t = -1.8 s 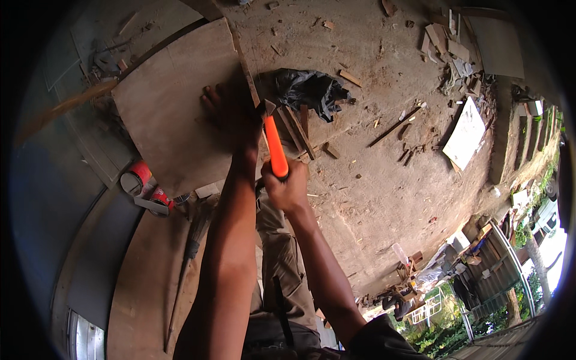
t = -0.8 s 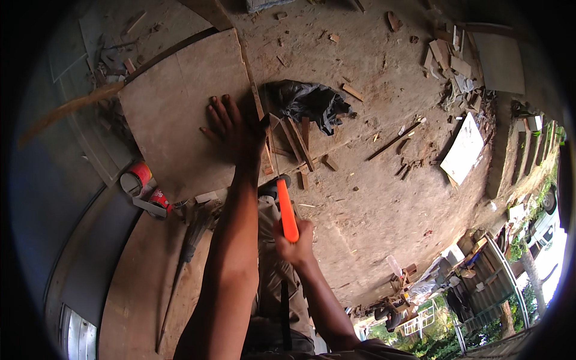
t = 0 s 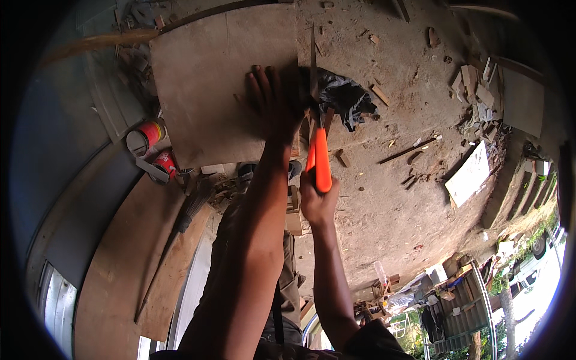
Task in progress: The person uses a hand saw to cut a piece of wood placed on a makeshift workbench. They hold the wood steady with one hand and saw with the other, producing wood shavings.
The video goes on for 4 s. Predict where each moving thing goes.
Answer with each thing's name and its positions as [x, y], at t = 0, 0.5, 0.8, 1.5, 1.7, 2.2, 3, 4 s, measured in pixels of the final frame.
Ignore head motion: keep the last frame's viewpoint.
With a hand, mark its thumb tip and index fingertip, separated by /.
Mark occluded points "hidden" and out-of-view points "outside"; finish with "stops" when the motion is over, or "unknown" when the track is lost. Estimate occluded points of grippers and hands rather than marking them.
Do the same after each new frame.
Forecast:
hand saw with orange handle: [320, 126] [321, 93] [316, 209] [314, 192] [319, 94] [318, 103] [310, 165] [310, 95]
left hand: [313, 96]/[272, 69] [315, 98]/[277, 70] [313, 99]/[270, 70] [311, 94]/[270, 69] [302, 89]/[272, 65] [310, 97]/[271, 67] [307, 97]/[268, 67] [290, 92]/[266, 65]
right hand: [304, 175]/[306, 184] [312, 138]/[316, 154] [302, 256]/[305, 260] [300, 244]/[302, 247] [301, 141]/[304, 143] [302, 143]/[307, 157] [296, 207]/[300, 218] [294, 141]/[298, 147]

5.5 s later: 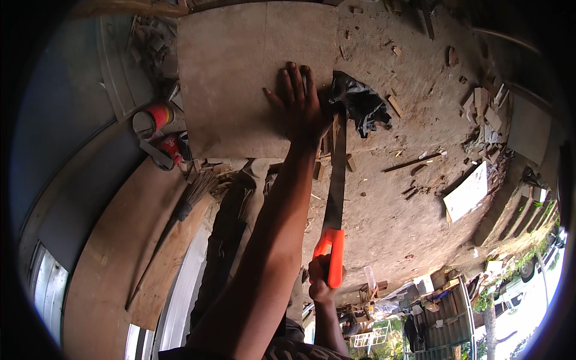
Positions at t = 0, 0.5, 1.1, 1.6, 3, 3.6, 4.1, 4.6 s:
hand saw with orange handle: [335, 207] [338, 150] [345, 127] [337, 178] [349, 119] [357, 105] [367, 116] [377, 110]
short dark wood strip: [331, 108] [331, 106] [333, 92] [330, 94] [339, 90] [334, 89] [340, 101] [335, 103]
left hand: [345, 104]/[304, 68] [337, 101]/[313, 68] [341, 80]/[312, 43] [333, 80]/[306, 46] [334, 77]/[314, 43] [341, 87]/[308, 43] [339, 88]/[314, 52] [339, 89]/[319, 51]
right hand: [316, 262]/[316, 268] [315, 192]/[316, 199] [324, 158]/[321, 172] [317, 218]/[317, 223] [333, 146]/[333, 149] [344, 128]/[339, 141] [349, 144]/[340, 153] [374, 129]/[357, 139]

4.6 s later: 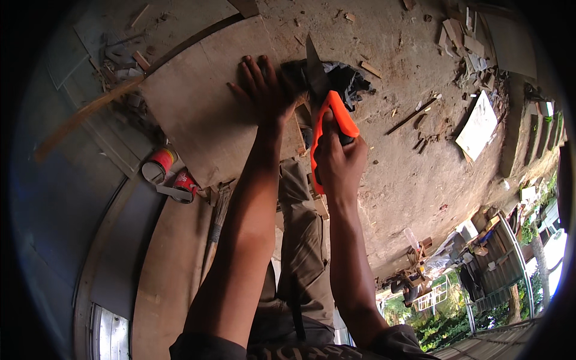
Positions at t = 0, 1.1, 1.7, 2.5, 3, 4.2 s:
hand saw with orange handle: [326, 97] [351, 161] [384, 195] [371, 198] [374, 203] [354, 193]
short dark wood strip: [300, 98] [287, 111] [278, 111] [311, 130] [307, 142] [266, 111]
left hand: [298, 83]/[264, 60] [282, 115]/[284, 100] [270, 126]/[261, 114] [299, 138]/[299, 125] [297, 147]/[293, 136] [266, 120]/[247, 111]
right hand: [327, 116]/[319, 130] [379, 201]/[368, 218] [375, 234]/[362, 244] [361, 239]/[352, 247] [368, 237]/[359, 246] [346, 230]/[339, 235]

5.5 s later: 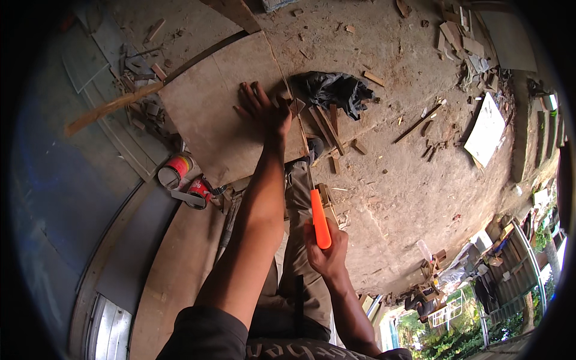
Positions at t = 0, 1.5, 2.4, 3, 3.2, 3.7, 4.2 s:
hand saw with orange handle: [312, 183] [308, 181] [307, 182] [306, 183] [307, 185] [310, 197] [300, 118]
right hand: [306, 229]/[315, 231] [300, 230]/[307, 235] [298, 231]/[305, 235] [300, 233]/[305, 238] [300, 234]/[306, 239] [303, 247]/[310, 252] [292, 152]/[297, 156]

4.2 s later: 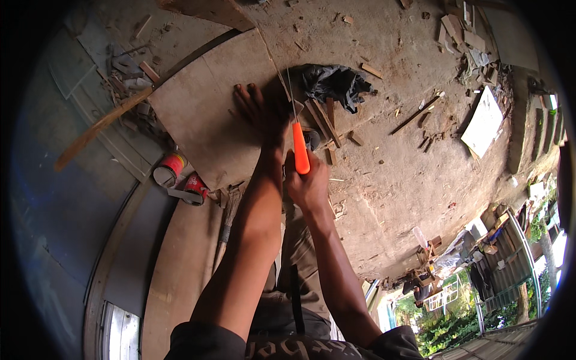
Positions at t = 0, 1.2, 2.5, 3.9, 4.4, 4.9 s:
hand saw with orange handle: [296, 124] [290, 111] [310, 189] [307, 182] [309, 201] [303, 186]
left hand: [281, 94]/[251, 81] [268, 95]/[243, 83] [283, 97]/[248, 82] [272, 97]/[246, 83] stops
right hand: [290, 161]/[295, 165] [287, 160]/[291, 162] [307, 225]/[310, 226] [304, 219]/[305, 220] [303, 239]/[306, 237] [301, 227]/[303, 228]

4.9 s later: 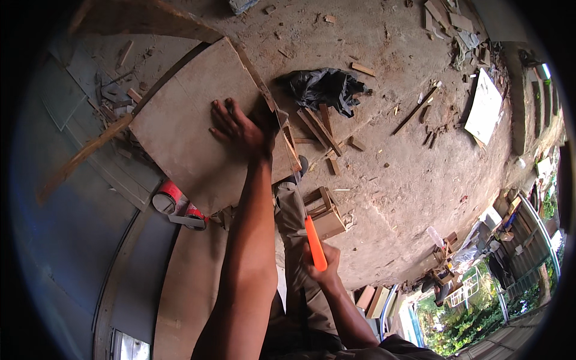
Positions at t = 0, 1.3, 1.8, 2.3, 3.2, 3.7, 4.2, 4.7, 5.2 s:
hand saw with orange handle: [303, 202] [291, 212] [283, 197] [267, 128] [284, 199] [286, 215] [285, 209] [282, 149] [274, 114]
short dark wood strip: [277, 120] [270, 121] [263, 115] [260, 114] [256, 112] [254, 113] [259, 114] [275, 118] [281, 119]
left hand: [265, 108]/[232, 98] [248, 113]/[225, 100] [246, 110]/[224, 97] [247, 105]/[221, 96] [240, 108]/[219, 95] [238, 109]/[217, 96] [242, 111]/[223, 97] [259, 113]/[231, 98] [272, 113]/[232, 97]
right hand: [304, 247]/[306, 249] [296, 269]/[301, 260] [284, 252]/[292, 247] [263, 196]/[274, 185] [291, 254]/[299, 248] [296, 270]/[302, 264] [286, 263]/[295, 259] [285, 207]/[289, 204] [280, 178]/[284, 174]

